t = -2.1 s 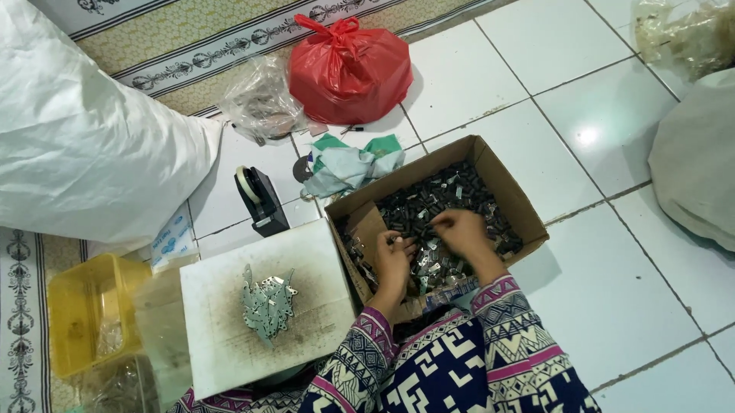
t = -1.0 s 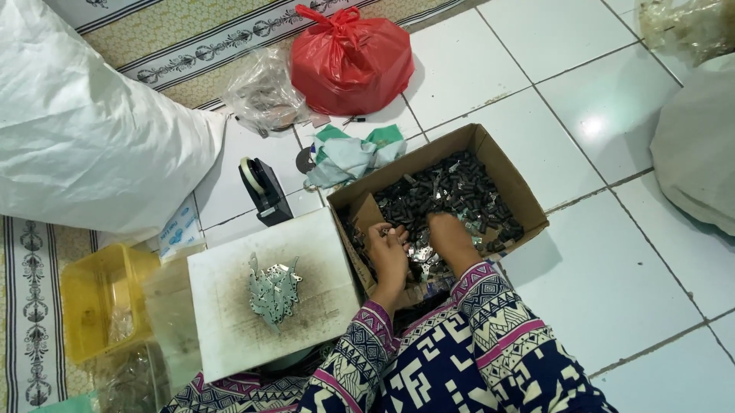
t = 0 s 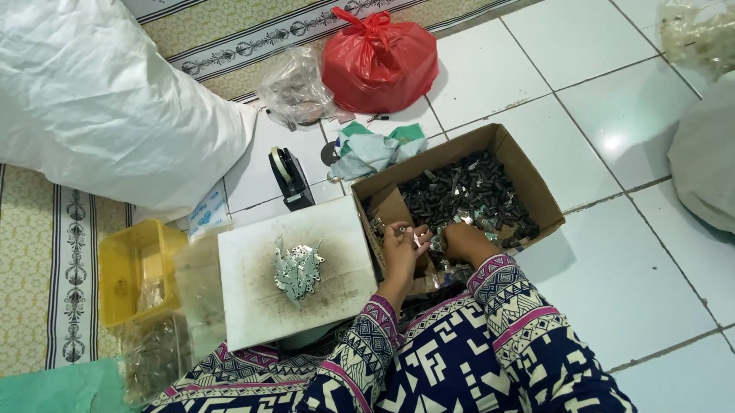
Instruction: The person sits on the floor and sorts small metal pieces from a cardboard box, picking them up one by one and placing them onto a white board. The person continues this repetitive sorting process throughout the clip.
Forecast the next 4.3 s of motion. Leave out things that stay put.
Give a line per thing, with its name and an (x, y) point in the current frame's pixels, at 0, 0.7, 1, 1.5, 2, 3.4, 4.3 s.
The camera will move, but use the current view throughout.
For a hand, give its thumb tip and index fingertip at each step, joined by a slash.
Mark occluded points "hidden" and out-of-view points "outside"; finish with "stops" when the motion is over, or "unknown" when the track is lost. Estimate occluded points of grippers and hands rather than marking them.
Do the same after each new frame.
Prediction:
bunch of small silver metal plates: (411, 235) (421, 226) (430, 222) (412, 228) (412, 229) (320, 271) (304, 264)
left hand: (407, 229)/(403, 224) (425, 227)/(419, 216) (432, 215)/(432, 213) (411, 218)/(413, 214) (413, 221)/(412, 214) (319, 275)/(313, 265) (302, 268)/(300, 257)
right hand: (449, 258)/(447, 247) (460, 225)/(466, 211) (439, 227)/(445, 208) (436, 243)/(438, 238) (439, 249)/(440, 240) (325, 283)/(328, 259) (329, 266)/(319, 247)

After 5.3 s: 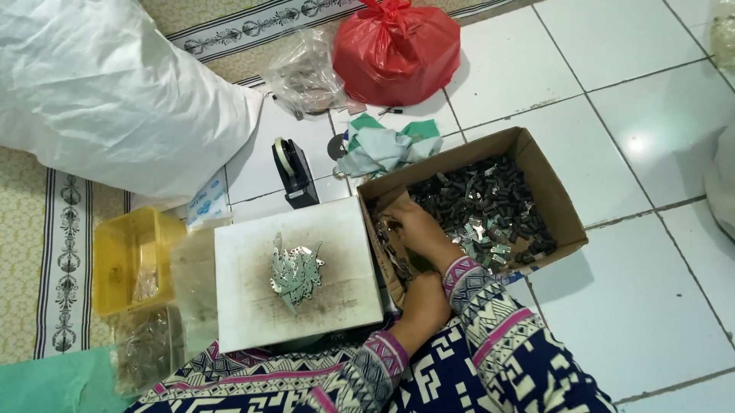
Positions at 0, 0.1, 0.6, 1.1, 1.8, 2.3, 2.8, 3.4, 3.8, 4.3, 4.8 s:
left hand: (447, 291)/(440, 293) (430, 293)/(425, 291) (426, 291)/(421, 287) (436, 295)/(430, 285) (443, 300)/(439, 289) (443, 301)/(439, 287) (426, 308)/(430, 302) (426, 307)/(432, 305) (423, 304)/(429, 301) (432, 303)/(429, 298) (428, 286)/(423, 288)
right hand: (398, 229)/(384, 211) (395, 228)/(378, 210) (381, 237)/(370, 215) (383, 246)/(370, 227) (411, 248)/(403, 233) (420, 242)/(426, 229) (407, 272)/(378, 239) (403, 274)/(380, 235) (402, 261)/(396, 252) (461, 229)/(456, 215) (461, 236)/(466, 229)

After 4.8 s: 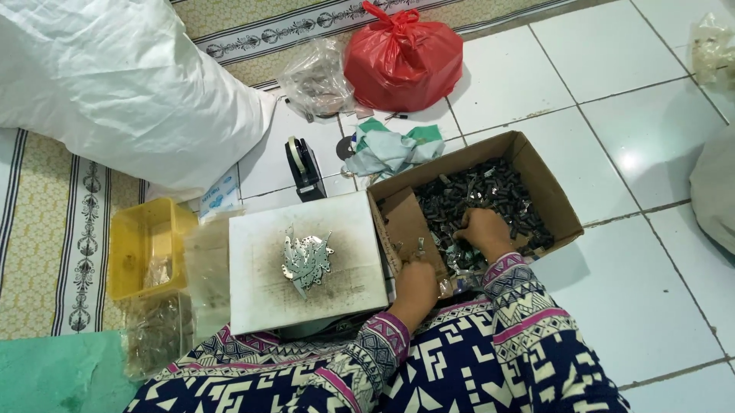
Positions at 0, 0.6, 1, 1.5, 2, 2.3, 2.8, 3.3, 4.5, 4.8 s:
bunch of small silver metal plates: hidden (451, 224) (436, 236) (436, 237) (440, 229) (424, 226) (424, 234) stops
left hand: (428, 281)/(424, 283) (449, 223)/(439, 219) (430, 223)/(438, 215) (437, 222)/(442, 214) (442, 215)/(444, 216) (424, 217)/(426, 208) (427, 228)/(422, 215) stops
right hand: (460, 234)/(465, 228) (458, 223)/(459, 211) (471, 200)/(475, 191) (481, 194)/(478, 182) (441, 216)/(446, 189) (458, 223)/(454, 209) (458, 224)/(453, 212) (445, 229)/(447, 203) (460, 231)/(464, 214) (472, 226)/(470, 208)

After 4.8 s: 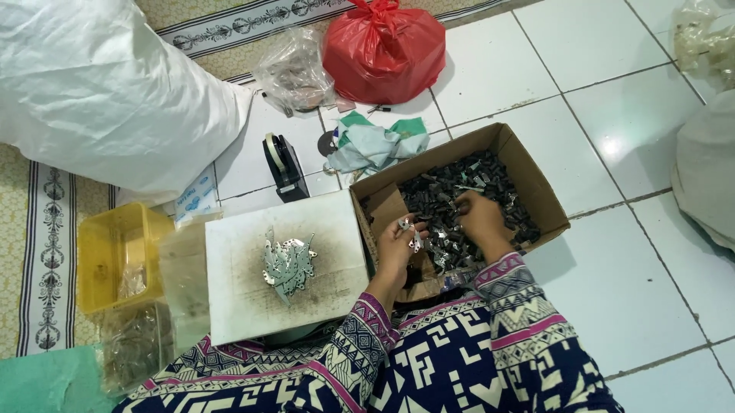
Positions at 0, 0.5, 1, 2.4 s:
right hand: (460, 223)/(457, 205) (447, 228)/(439, 215) (458, 225)/(454, 217) (434, 221)/(438, 195)

